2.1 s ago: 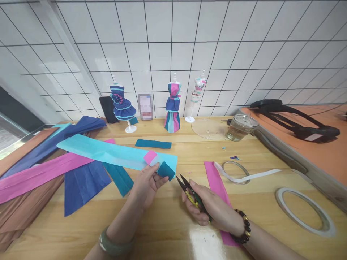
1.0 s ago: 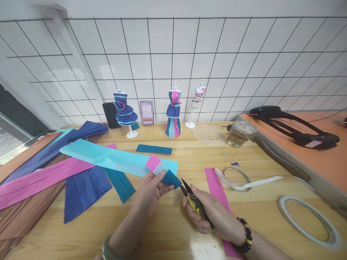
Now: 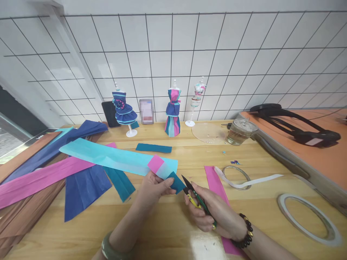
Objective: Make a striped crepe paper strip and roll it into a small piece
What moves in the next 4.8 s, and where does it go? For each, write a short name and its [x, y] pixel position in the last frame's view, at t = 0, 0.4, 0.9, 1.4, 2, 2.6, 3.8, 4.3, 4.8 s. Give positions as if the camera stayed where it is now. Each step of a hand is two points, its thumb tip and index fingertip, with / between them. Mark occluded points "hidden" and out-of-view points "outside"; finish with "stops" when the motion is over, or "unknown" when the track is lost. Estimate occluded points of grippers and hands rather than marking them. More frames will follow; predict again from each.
pink, aqua and teal striped paper strip: [165, 172] [164, 172] [163, 171] [165, 173] [167, 174] [169, 176] [171, 178] stops
left hand: [176, 179]/[171, 175] [175, 178]/[170, 173] [175, 178]/[170, 170] [176, 180]/[171, 170] [179, 182]/[173, 168] [179, 185]/[175, 172] [181, 187]/[177, 174] [181, 187]/[178, 175] [178, 185]/[178, 181]
right hand: [191, 183]/[186, 203] [192, 182]/[189, 205] [191, 184]/[192, 206] [193, 183]/[194, 208] [193, 183]/[198, 210] [192, 184]/[196, 209] [192, 183]/[197, 210] [192, 182]/[199, 210] [192, 181]/[200, 208]

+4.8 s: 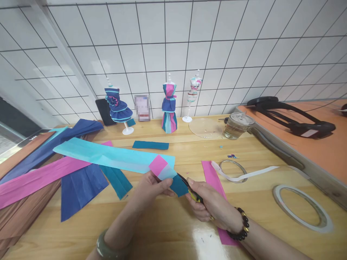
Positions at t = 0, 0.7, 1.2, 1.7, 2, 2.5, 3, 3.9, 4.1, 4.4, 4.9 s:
yellow and black thread snips: [194, 194] [194, 193] [194, 193] [197, 178] [194, 184] [192, 186] [188, 189] stops
left hand: [174, 180]/[174, 177] [174, 181]/[173, 181] [173, 181]/[172, 180] [169, 176]/[171, 175] [172, 177]/[175, 178] [170, 172]/[172, 171] [164, 167]/[164, 164] [166, 169]/[166, 163] [169, 171]/[169, 166] [171, 173]/[171, 168] [171, 173]/[172, 170]
right hand: [188, 176]/[196, 202] [188, 178]/[200, 205] [189, 176]/[199, 203] [189, 178]/[186, 188] [181, 187]/[188, 198] [180, 187]/[181, 198] [187, 177]/[183, 193] [184, 177]/[182, 189] [186, 176]/[183, 192] [188, 175]/[187, 190] [187, 177]/[187, 189]

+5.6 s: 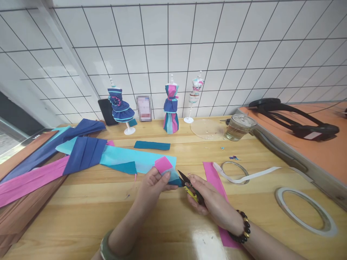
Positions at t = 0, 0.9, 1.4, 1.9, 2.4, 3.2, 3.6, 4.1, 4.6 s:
yellow and black thread snips: [191, 189] [190, 188] [190, 188] [190, 187] [191, 185] [195, 176] [202, 175] [203, 177] [198, 181]
pink, aqua and teal striped paper strip: [171, 173] [172, 174] [172, 173] [172, 173] [168, 170] [183, 181] [185, 179] [186, 179] [179, 181]
left hand: [171, 174]/[172, 169] [173, 174]/[173, 171] [173, 174]/[172, 172] [172, 173]/[172, 172] [168, 170]/[167, 167] [174, 192]/[189, 187] [171, 171]/[172, 177] [180, 183]/[197, 214] [182, 187]/[186, 175]
right hand: [189, 177]/[187, 185] [188, 177]/[191, 186] [188, 177]/[187, 184] [188, 177]/[188, 184] [191, 174]/[189, 183] [187, 184]/[190, 186] [190, 180]/[191, 166] [190, 181]/[193, 166] [187, 186]/[187, 171]

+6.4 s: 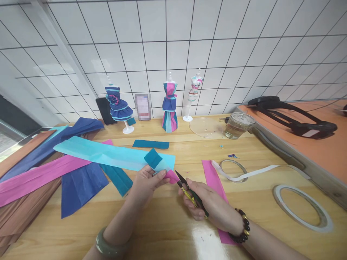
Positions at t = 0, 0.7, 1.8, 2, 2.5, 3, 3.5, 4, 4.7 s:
yellow and black thread snips: [190, 194] [191, 193] [191, 193] [192, 193] [191, 192] [191, 191] [192, 191] [193, 188] [187, 166]
pink, aqua and teal striped paper strip: [162, 167] [161, 166] [167, 170] [167, 170] [167, 170] [169, 172] [169, 172] [168, 170] [173, 178]
left hand: [168, 171]/[164, 170] [168, 172]/[164, 168] [172, 176]/[169, 172] [172, 176]/[169, 171] [172, 175]/[169, 172] [174, 177]/[171, 171] [174, 178]/[172, 173] [172, 177]/[170, 171] [177, 183]/[176, 174]
right hand: [186, 178]/[181, 195] [187, 178]/[187, 197] [187, 176]/[186, 196] [187, 177]/[188, 197] [186, 177]/[188, 197] [188, 177]/[186, 196] [187, 176]/[190, 195] [191, 174]/[187, 192] [190, 174]/[185, 167]

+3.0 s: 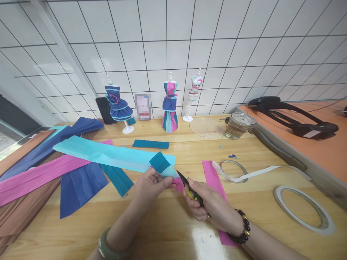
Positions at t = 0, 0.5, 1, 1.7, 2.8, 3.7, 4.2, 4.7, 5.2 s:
yellow and black thread snips: [191, 191] [192, 192] [193, 188] [187, 167] [195, 164] stops
pink, aqua and teal striped paper strip: [169, 172] [169, 172] [168, 171] [173, 178] [178, 192] [180, 195] [172, 180] [172, 191] [173, 187]
pink, aqua and teal striped paper strip: hidden hidden hidden hidden hidden hidden [163, 168] [153, 161] [147, 164]
left hand: [174, 178]/[172, 172] [174, 178]/[172, 174] [172, 177]/[170, 172] [177, 184]/[176, 175] [173, 176]/[174, 187] [176, 179]/[176, 186] [158, 164]/[157, 170] [148, 159]/[146, 162] [138, 155]/[136, 156]
right hand: [188, 177]/[186, 197] [188, 177]/[190, 196] [191, 175]/[187, 193] [191, 174]/[185, 167] [186, 179]/[184, 183] [189, 180]/[181, 178] [191, 189]/[183, 188] [187, 196]/[180, 187] [188, 202]/[177, 186]

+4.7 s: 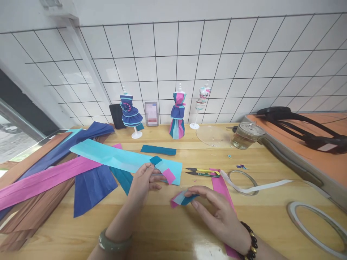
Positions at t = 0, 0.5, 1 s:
pink, aqua and teal striped paper strip: [181, 198] [182, 194] [166, 215]
pink, aqua and teal striped paper strip: [162, 167] [157, 170] [156, 172]
left hand: [157, 165]/[155, 168] [148, 160]/[145, 161] [142, 158]/[137, 155]
right hand: [196, 204]/[189, 194] [197, 210]/[187, 193] [189, 232]/[168, 226]

